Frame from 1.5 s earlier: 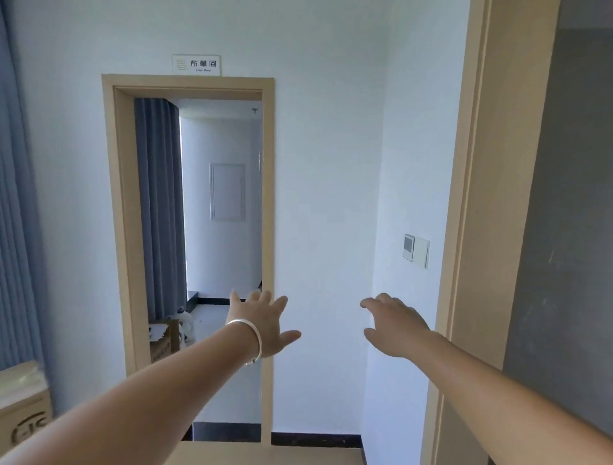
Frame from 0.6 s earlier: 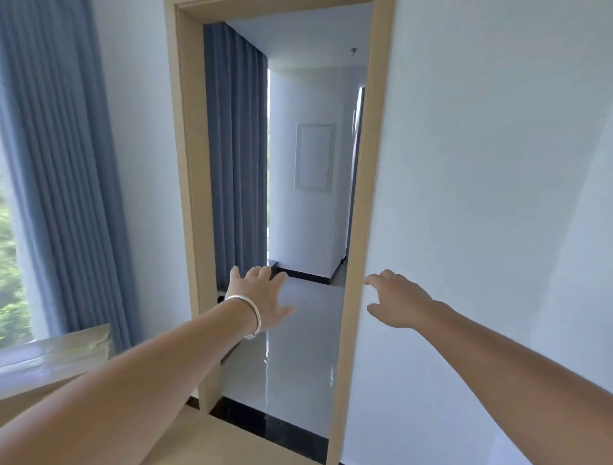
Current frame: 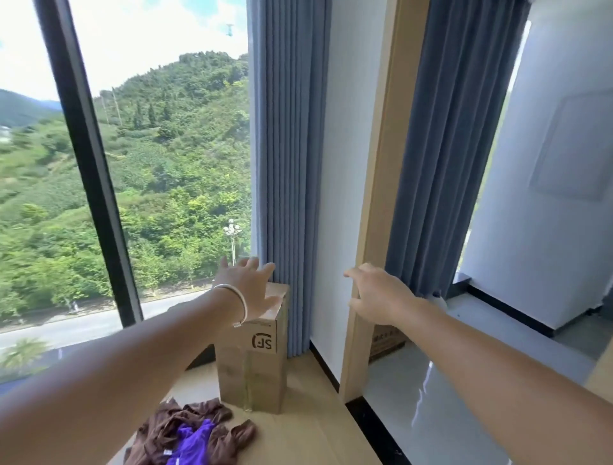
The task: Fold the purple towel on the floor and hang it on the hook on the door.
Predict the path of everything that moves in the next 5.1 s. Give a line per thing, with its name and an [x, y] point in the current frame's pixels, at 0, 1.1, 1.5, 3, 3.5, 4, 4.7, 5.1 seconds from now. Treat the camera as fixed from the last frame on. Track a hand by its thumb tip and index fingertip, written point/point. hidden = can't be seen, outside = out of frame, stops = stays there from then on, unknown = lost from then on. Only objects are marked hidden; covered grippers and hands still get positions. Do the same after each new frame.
purple towel: [193, 446] [193, 446] [193, 446] [163, 458] outside outside outside outside
left hand: [283, 293]/[275, 259] [184, 328]/[171, 322] [180, 391]/[166, 397] outside outside outside outside outside
right hand: [350, 295]/[343, 266] [221, 320]/[213, 313] [223, 358]/[215, 356] [177, 432]/[172, 438] outside outside outside outside

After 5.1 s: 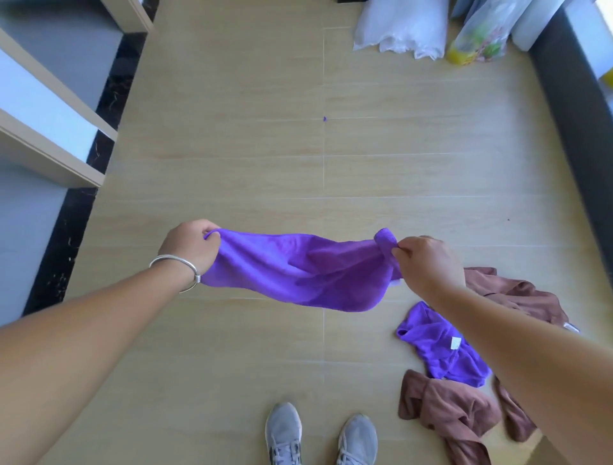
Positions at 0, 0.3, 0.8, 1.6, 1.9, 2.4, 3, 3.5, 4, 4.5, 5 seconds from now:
purple towel: [302, 270] [284, 267] [243, 274] [248, 290] [261, 279] [263, 230] [238, 207] [264, 315] [270, 311] [279, 307] [268, 274]
left hand: [209, 234]/[221, 233] [232, 218]/[236, 220] [224, 264]/[223, 256] [222, 282]/[213, 291] [187, 282]/[195, 279] [152, 197]/[168, 201] [132, 229]/[144, 224] [201, 387]/[206, 388] [215, 300]/[214, 302] [261, 309]/[258, 290] [250, 276]/[246, 260]
right hand: [403, 248]/[405, 263] [358, 243]/[355, 232] [254, 259]/[252, 257] [264, 263]/[264, 265] [320, 258]/[301, 251] [346, 186]/[333, 189] [346, 213]/[335, 211] [347, 376]/[338, 372] [316, 287]/[312, 290] [298, 305]/[294, 288] [290, 272]/[286, 257]

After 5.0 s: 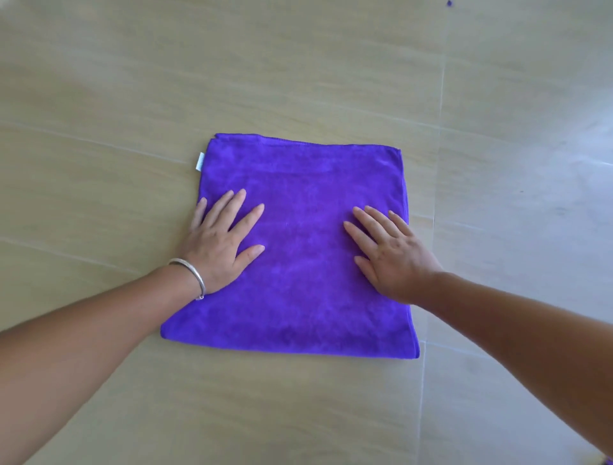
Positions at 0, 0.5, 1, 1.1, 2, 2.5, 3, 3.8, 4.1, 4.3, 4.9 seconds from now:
purple towel: [299, 249] [294, 278] [288, 315] [283, 352] hidden hidden hidden hidden hidden hidden hidden
left hand: [259, 244]/[256, 208] [233, 406]/[241, 347] [102, 448]/[148, 421] outside/[97, 447] unknown
right hand: [355, 256]/[349, 221] [366, 406]/[349, 343] [440, 459]/[419, 409] outside/[474, 450] unknown

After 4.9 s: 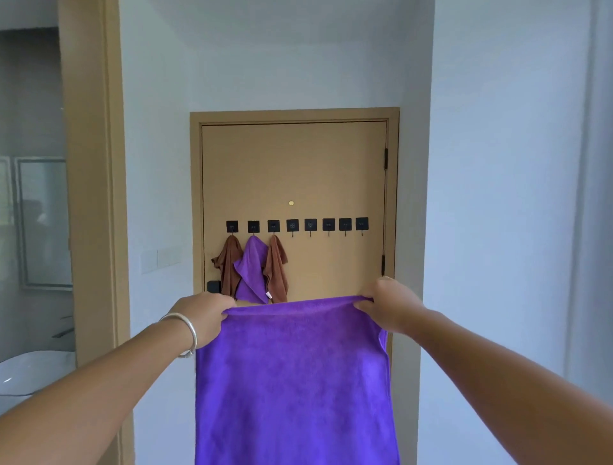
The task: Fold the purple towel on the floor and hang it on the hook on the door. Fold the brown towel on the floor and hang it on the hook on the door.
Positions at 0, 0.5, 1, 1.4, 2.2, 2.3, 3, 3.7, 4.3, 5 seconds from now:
purple towel: [295, 385] [285, 318] [295, 287] [289, 275] [287, 251] [288, 249] [293, 256] [292, 255] [292, 255] hidden
left hand: [221, 307]/[229, 320] [242, 279]/[253, 280] [257, 263]/[267, 261] [262, 250]/[262, 254] [268, 234]/[282, 232] [272, 231]/[284, 225] [285, 249]/[287, 249] [310, 244]/[314, 241] [349, 257]/[355, 252] [385, 297]/[403, 283]
right hand: [357, 297]/[363, 315] [329, 273]/[329, 281] [324, 255]/[326, 261] [317, 247]/[314, 251] [307, 232]/[298, 230] [305, 230]/[297, 226] [298, 253]/[296, 244] [323, 258]/[321, 254] [364, 268]/[373, 259] [385, 312]/[407, 296]

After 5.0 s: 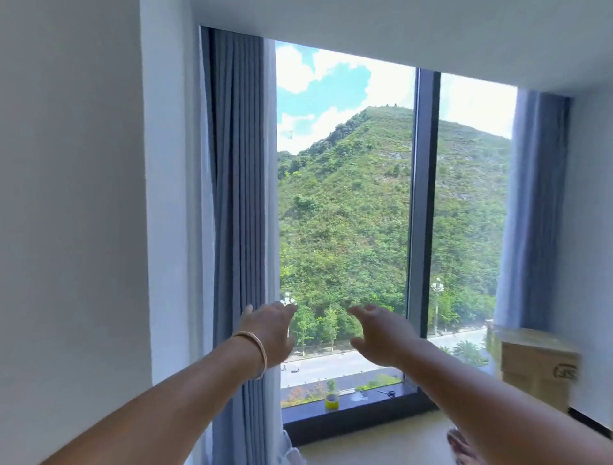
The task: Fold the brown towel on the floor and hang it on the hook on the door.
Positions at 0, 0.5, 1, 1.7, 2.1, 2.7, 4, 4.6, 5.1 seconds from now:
left hand: [297, 333]/[297, 301] [516, 353]/[511, 320] outside outside outside outside outside outside/[608, 306] [566, 335]/[549, 332]
right hand: [349, 335]/[347, 302] [612, 382]/[604, 350] outside outside outside outside outside outside [593, 328]/[576, 320]

